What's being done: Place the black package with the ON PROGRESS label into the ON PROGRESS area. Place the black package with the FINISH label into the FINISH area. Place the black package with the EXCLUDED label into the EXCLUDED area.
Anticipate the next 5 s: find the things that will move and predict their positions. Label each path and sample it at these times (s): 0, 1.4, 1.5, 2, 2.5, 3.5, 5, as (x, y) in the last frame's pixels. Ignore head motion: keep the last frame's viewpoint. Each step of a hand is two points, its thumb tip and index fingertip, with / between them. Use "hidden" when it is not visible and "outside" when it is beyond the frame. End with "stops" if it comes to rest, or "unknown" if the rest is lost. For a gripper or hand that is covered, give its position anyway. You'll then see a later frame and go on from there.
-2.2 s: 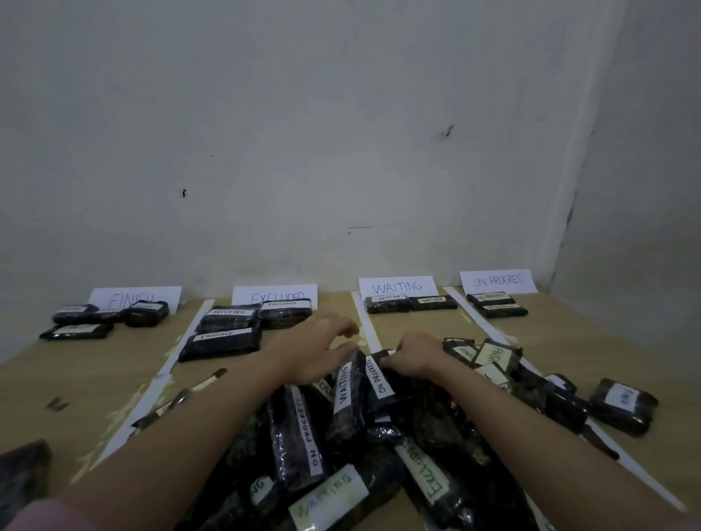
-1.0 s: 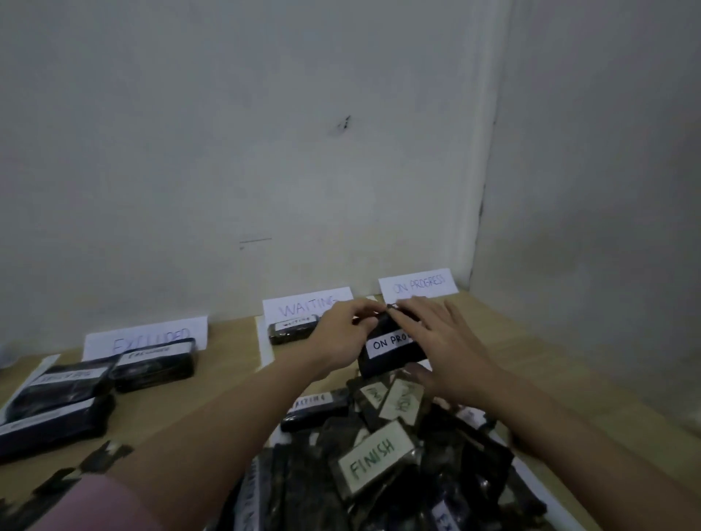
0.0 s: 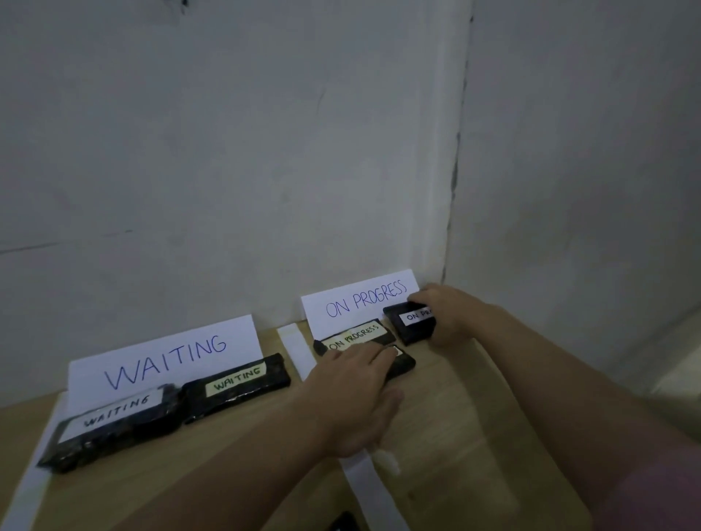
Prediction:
left hand: (407, 377)/(405, 334) outside outside unknown
right hand: (430, 339)/(409, 305) outside outside unknown

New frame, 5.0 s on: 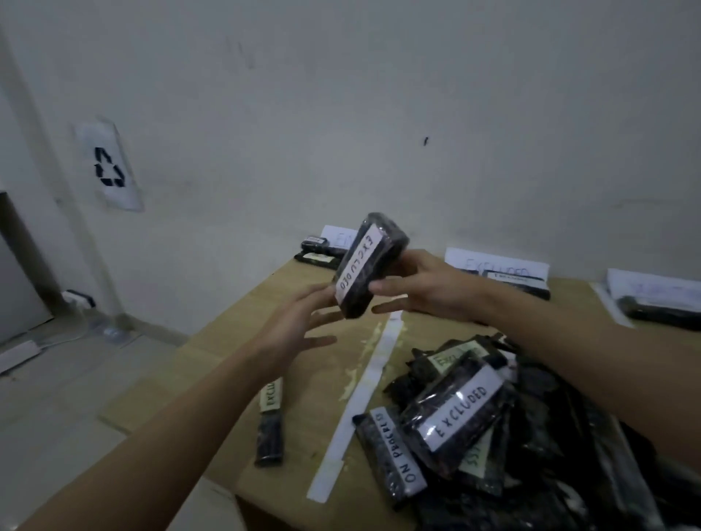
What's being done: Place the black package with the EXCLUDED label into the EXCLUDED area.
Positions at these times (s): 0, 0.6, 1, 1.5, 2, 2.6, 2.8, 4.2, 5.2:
black package with white EXCLUDED label: (369, 265) (503, 266) (543, 292) (603, 262) (616, 288) (585, 302) (591, 296) hidden (630, 277)
glossy black package with white EXCLUDED label: (626, 378) (626, 378) (626, 378) (626, 378) (626, 378) (626, 378) (626, 378) outside (529, 297)
left hand: (337, 288)/(348, 283) (459, 272)/(454, 257) (544, 250)/(551, 225) (628, 239)/(590, 183) (554, 297)/(558, 258) (540, 305)/(544, 272) (535, 300)/(543, 273) (674, 301)/(681, 257) (497, 296)/(485, 256)
right hand: (366, 295)/(353, 268) (585, 289)/(568, 256) (593, 288)/(600, 233) (635, 252)/(637, 214) (647, 292)/(656, 292) (608, 305)/(624, 315) (610, 297)/(606, 287) outside (535, 308)/(531, 288)

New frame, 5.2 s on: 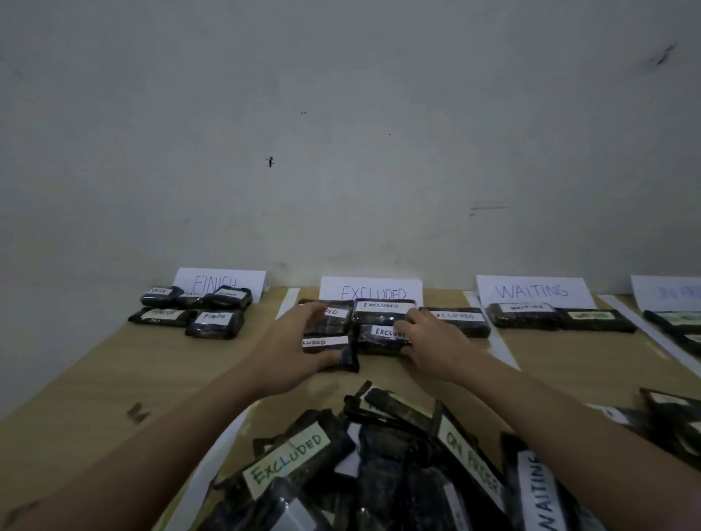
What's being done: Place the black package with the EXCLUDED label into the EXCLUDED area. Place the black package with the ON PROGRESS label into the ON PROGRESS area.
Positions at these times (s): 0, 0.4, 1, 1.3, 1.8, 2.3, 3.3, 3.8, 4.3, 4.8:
flat black package with yellow EXCLUDED label: (396, 407) (396, 407) (391, 325) (385, 296) (400, 300) (452, 308) (418, 351) (405, 368) stops
black package with yellow ON PROGRESS label: hidden hidden (373, 398) (373, 398) (373, 398) (373, 398) (374, 400) (441, 384) (588, 339) outside
left hand: (342, 351)/(328, 299) (349, 363)/(341, 314) (361, 319)/(364, 314) (331, 297)/(346, 287) (346, 301)/(357, 290) (397, 311)/(396, 291) (329, 363)/(342, 349) (343, 366)/(353, 352) (504, 328)/(500, 318) outside
right hand: (399, 343)/(394, 320) (377, 356)/(372, 344) (369, 352)/(371, 297) (405, 339)/(413, 273) (404, 345)/(410, 272) (453, 332)/(453, 279) (388, 400)/(348, 389) (465, 365)/(424, 345) (600, 362)/(578, 294) outside

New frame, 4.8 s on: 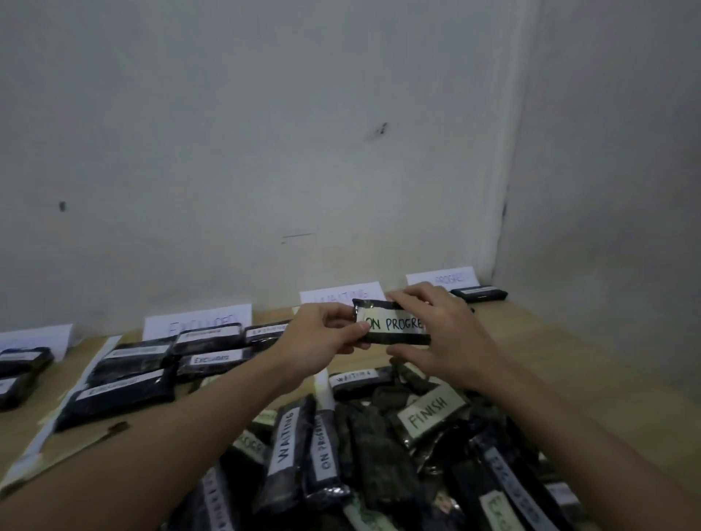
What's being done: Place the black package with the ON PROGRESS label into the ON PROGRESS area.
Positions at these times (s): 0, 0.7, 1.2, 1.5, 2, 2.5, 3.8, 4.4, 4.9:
black package with yellow ON PROGRESS label: (394, 323) (504, 305) (489, 306) (502, 302) stops
black package with green-lettered ON PROGRESS label: hidden (413, 354) (413, 354) (413, 354) (419, 319) (423, 271) (469, 316) (475, 311) hidden
black package with yellow FINISH label: hidden (451, 368) (451, 368) (451, 368) (451, 368) (451, 368) (451, 368) (451, 368) (444, 351)
left hand: (368, 325)/(368, 324) (461, 314)/(463, 306) (443, 306)/(447, 301) (400, 312)/(405, 311) (393, 334)/(398, 336) (392, 265)/(397, 265) (439, 315)/(439, 311) (431, 323)/(432, 319) (442, 343)/(438, 333)
right hand: (385, 348)/(386, 288) (515, 306)/(501, 287) (491, 316)/(479, 295) (420, 329)/(411, 328) (420, 310)/(412, 306) (453, 268)/(445, 262) (478, 320)/(458, 298) (459, 342)/(434, 330) (454, 333)/(448, 314)

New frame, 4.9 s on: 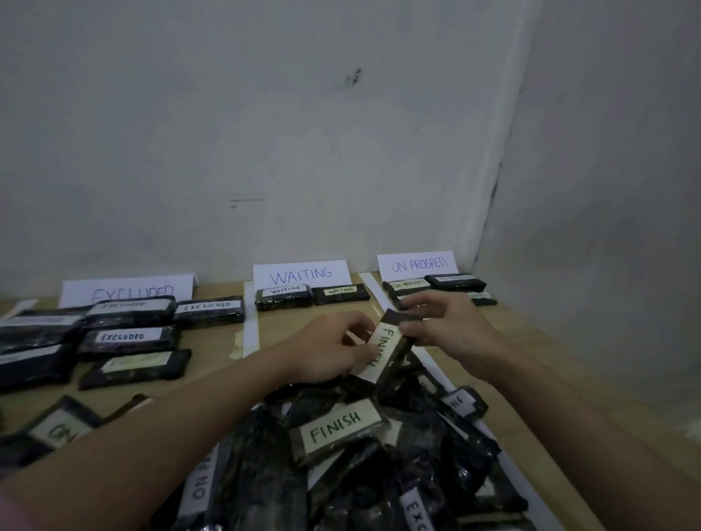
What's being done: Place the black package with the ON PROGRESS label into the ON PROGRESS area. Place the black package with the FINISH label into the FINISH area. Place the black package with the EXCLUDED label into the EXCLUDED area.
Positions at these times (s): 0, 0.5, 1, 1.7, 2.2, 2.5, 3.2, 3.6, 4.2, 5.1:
black package with yellow FINISH label: (380, 353) (309, 281) outside outside outside outside outside stops
long thin black package with EXCLUDED label: hidden hidden outside outside outside outside outside outside outside (169, 309)
left hand: (380, 342)/(380, 329) (302, 282)/(305, 244) outside outside outside outside outside outside outside (74, 329)/(75, 309)
right hand: (398, 331)/(396, 306) (322, 238)/(332, 209) outside outside outside outside outside outside outside/(18, 212) (159, 321)/(162, 288)

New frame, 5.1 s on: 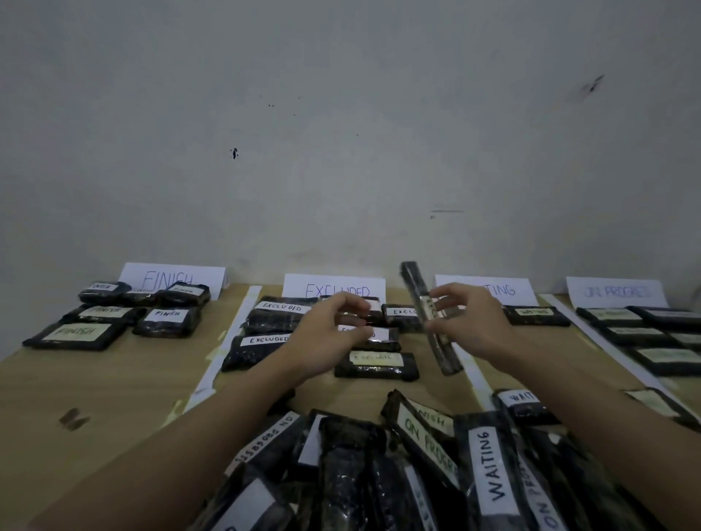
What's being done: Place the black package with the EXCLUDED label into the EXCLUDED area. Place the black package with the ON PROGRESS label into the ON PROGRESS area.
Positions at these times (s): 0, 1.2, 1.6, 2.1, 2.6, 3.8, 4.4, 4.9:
long thin black package with EXCLUDED label: (430, 317) hidden hidden hidden hidden (390, 364) hidden hidden
small black package with yellow EXCLUDED label: hidden (238, 407) (250, 368) (242, 385) hidden (261, 399) hidden hidden
wide black package with white ON PROGRESS label: (266, 443) (266, 443) (266, 443) (266, 443) (245, 395) (376, 322) (621, 340) outside
left hand: (371, 327)/(372, 309) (211, 363)/(222, 351) (213, 374)/(214, 361) (214, 376)/(217, 351) (191, 336)/(222, 359) (340, 298)/(347, 311) (611, 306)/(606, 315) outside
right hand: (424, 328)/(424, 296) (267, 392)/(251, 371) (271, 373)/(270, 349) (265, 406)/(243, 394) (266, 376)/(251, 370) (407, 367)/(420, 278) (633, 375)/(631, 302) outside

